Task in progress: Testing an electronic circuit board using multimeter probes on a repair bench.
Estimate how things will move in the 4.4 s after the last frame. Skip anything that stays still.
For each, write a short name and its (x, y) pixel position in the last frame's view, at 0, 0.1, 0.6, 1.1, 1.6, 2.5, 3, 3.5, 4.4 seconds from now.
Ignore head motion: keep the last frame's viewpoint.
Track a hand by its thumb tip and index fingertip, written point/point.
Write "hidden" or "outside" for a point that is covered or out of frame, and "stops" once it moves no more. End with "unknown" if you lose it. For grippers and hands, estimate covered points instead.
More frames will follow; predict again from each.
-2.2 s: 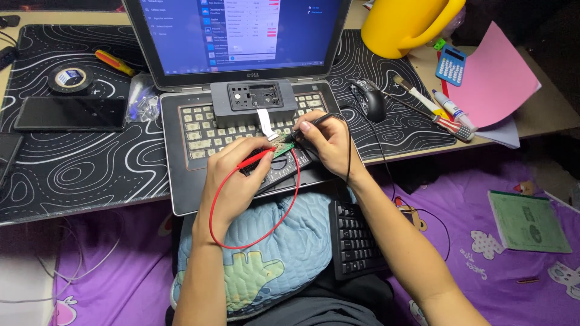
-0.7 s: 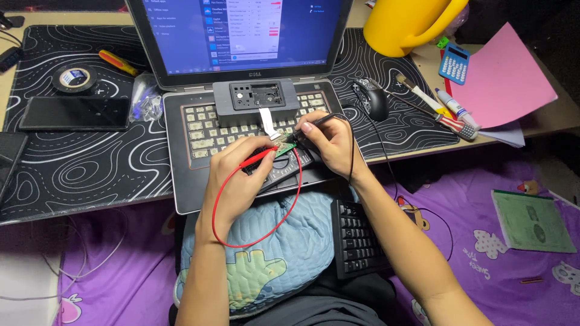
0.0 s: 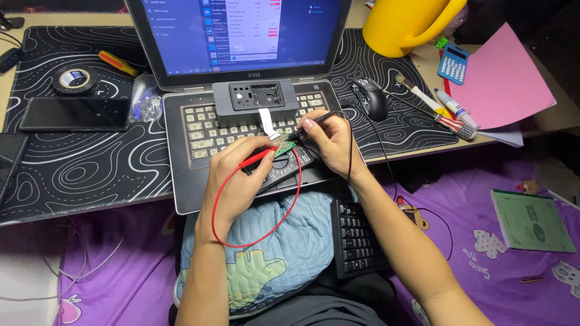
right hand: (304, 119)/(298, 122) (304, 118)/(298, 123) (301, 122)/(295, 126) (301, 121)/(294, 124) (301, 122)/(294, 125) (301, 123)/(294, 127) (302, 119)/(294, 124) (292, 134)/(294, 130) (293, 131)/(295, 129)

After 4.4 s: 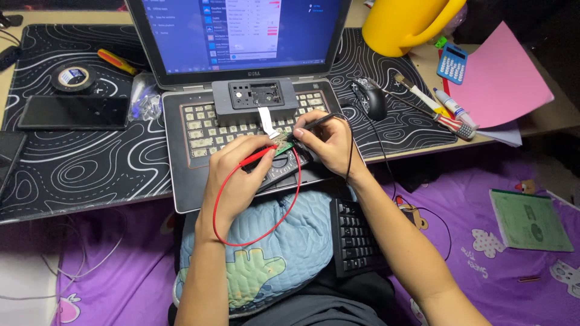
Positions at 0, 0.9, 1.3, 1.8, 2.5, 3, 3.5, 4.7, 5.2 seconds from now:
red multimeter probe: (258, 155) (258, 154) (266, 147) (281, 132) (276, 139) (278, 137) stops
black multimeter probe: (314, 123) (314, 124) (305, 147) (304, 144) (304, 147) (306, 146) stops
left hand: (271, 150)/(277, 144) (270, 150)/(276, 145) (277, 144)/(274, 142) (186, 140)/(181, 135) (159, 128)/(150, 130) (158, 129)/(150, 133) stops
right hand: (293, 130)/(295, 127) (294, 131)/(294, 127) (284, 146)/(282, 137) stops

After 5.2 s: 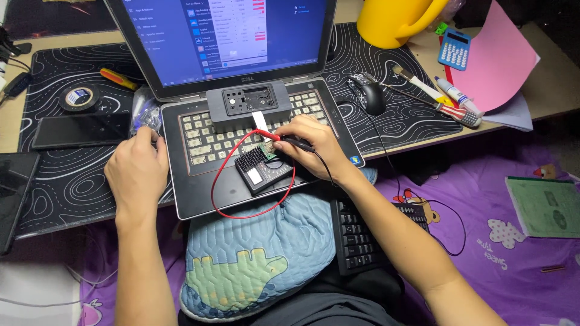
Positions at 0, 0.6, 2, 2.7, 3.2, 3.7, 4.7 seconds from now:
red multimeter probe: (269, 135) (269, 135) (253, 140) (249, 141) (249, 150) (250, 156) (245, 161)
black multimeter probe: (298, 143) (298, 143) (316, 130) (310, 127) stops
left hand: (159, 141)/(153, 146) (160, 143)/(154, 147) (260, 140)/(260, 140) (254, 140)/(256, 141) (263, 148)/(256, 145) (265, 150)/(266, 145) (260, 153)/(265, 150)
right hand: (275, 145)/(275, 137) (276, 145)/(276, 137) (287, 128)/(283, 125) (281, 131)/(281, 133) (279, 130)/(278, 131) stops

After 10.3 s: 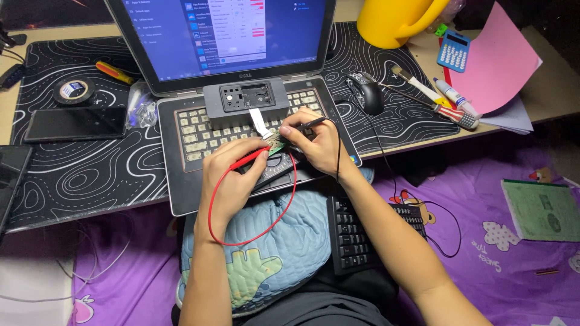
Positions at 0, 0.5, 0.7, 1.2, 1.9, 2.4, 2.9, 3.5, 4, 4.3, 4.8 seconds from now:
black multimeter probe: (308, 124) (309, 123) (309, 123) (352, 98) (357, 83) stops
right hand: (281, 127)/(281, 130) (283, 124)/(282, 127) (283, 124)/(282, 127) (324, 96)/(321, 99) (357, 90)/(358, 74) stops

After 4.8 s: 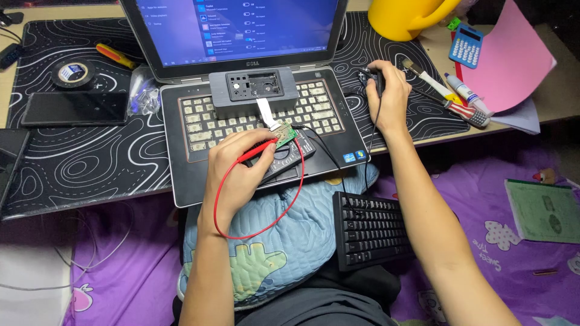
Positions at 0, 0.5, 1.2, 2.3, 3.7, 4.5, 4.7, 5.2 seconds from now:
black multimeter probe: (367, 74) (368, 74) (366, 73) (365, 77) (318, 118) (318, 113) stops
right hand: (369, 81)/(368, 67) (369, 81)/(368, 66) (370, 81)/(370, 66) (367, 84)/(366, 69) (297, 127)/(295, 118) (297, 121)/(293, 115) stops

